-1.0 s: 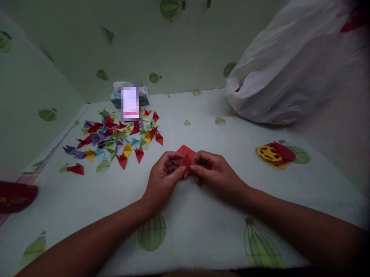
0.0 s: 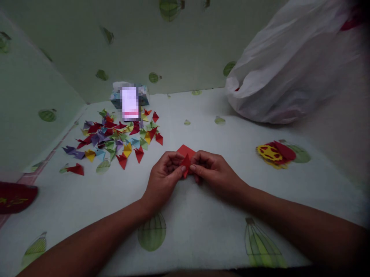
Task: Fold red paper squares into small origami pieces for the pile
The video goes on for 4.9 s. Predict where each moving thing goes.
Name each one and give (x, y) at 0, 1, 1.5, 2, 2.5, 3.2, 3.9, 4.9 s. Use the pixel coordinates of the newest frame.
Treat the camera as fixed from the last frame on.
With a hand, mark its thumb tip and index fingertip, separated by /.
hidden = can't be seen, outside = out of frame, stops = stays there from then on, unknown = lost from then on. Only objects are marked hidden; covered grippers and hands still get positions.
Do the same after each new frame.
left hand: (188, 166)/(183, 160) (188, 166)/(183, 162) (194, 170)/(188, 169) (190, 168)/(181, 162) (190, 168)/(183, 161) (190, 168)/(184, 165) (188, 166)/(183, 165) (191, 169)/(183, 161)

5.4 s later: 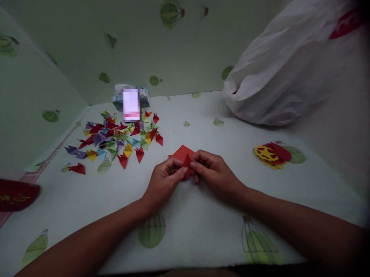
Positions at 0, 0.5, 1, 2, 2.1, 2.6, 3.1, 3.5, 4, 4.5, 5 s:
left hand: (190, 167)/(186, 171) (179, 168)/(182, 177) (187, 166)/(187, 165) (183, 164)/(185, 166) (182, 165)/(184, 166) (183, 166)/(184, 164) (184, 169)/(185, 174) (184, 167)/(185, 166) (184, 164)/(180, 169) (182, 165)/(180, 161) (187, 166)/(182, 171)
right hand: (188, 163)/(193, 171) (186, 178)/(189, 170) (192, 160)/(192, 171) (191, 164)/(190, 168) (190, 165)/(189, 169) (190, 167)/(192, 172) (190, 168)/(189, 167) (192, 160)/(194, 163) (193, 159)/(196, 163) (193, 158)/(196, 163) (194, 158)/(194, 164)

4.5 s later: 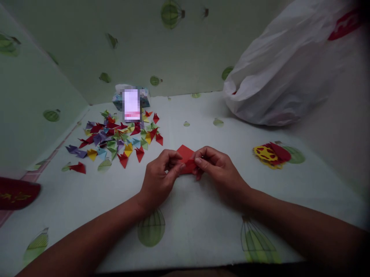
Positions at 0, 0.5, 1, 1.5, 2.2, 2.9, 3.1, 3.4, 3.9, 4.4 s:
left hand: (182, 164)/(180, 161) (187, 165)/(182, 170) (188, 167)/(185, 169) (191, 172)/(189, 173) (188, 169)/(185, 173) (183, 167)/(183, 172) (182, 166)/(182, 172) (180, 166)/(183, 173) (180, 167)/(182, 175) (180, 164)/(184, 170)
right hand: (193, 157)/(196, 162) (193, 157)/(193, 163) (188, 169)/(190, 171) (193, 165)/(194, 172) (189, 167)/(192, 170) (190, 166)/(192, 177) (191, 167)/(193, 177) (189, 167)/(195, 176) (190, 169)/(191, 171) (190, 163)/(198, 169)

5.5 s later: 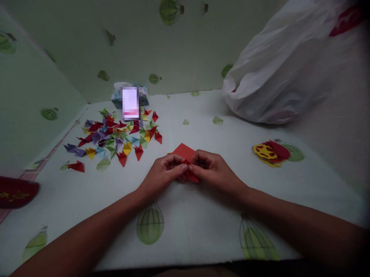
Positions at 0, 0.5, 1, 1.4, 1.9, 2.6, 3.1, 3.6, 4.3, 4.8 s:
left hand: (190, 166)/(187, 167) (189, 164)/(186, 165) (188, 168)/(187, 168) (191, 170)/(189, 171) (192, 167)/(184, 166) (189, 165)/(186, 167) (188, 165)/(185, 168) (189, 165)/(185, 169) (187, 166)/(185, 169) (180, 163)/(182, 169)
right hand: (187, 167)/(195, 170) (185, 163)/(192, 169) (184, 167)/(193, 169) (186, 171)/(194, 170) (183, 168)/(191, 170) (186, 168)/(193, 170) (186, 170)/(192, 172) (186, 168)/(192, 171) (184, 169)/(191, 173) (183, 169)/(196, 179)

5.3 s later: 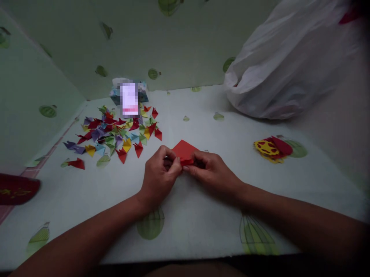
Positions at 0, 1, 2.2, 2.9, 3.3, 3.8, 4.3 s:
left hand: (180, 158)/(175, 161) (186, 161)/(179, 159) (193, 169)/(188, 162) (188, 159)/(186, 163) (188, 159)/(186, 163) (189, 158)/(189, 166) (188, 160)/(188, 165)
right hand: (183, 167)/(194, 171) (187, 165)/(183, 147) (187, 158)/(191, 161) (186, 158)/(190, 163) stops

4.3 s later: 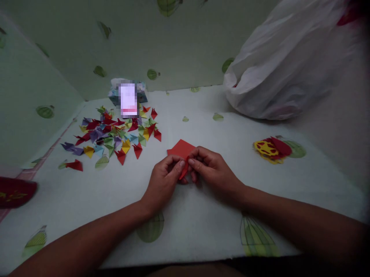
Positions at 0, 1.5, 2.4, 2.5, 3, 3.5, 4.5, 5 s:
left hand: (188, 161)/(188, 167) (188, 161)/(187, 167) (189, 162)/(187, 167) (189, 162)/(187, 167) (189, 161)/(187, 168) (189, 162)/(188, 170) (192, 168)/(188, 173) (188, 162)/(187, 173)

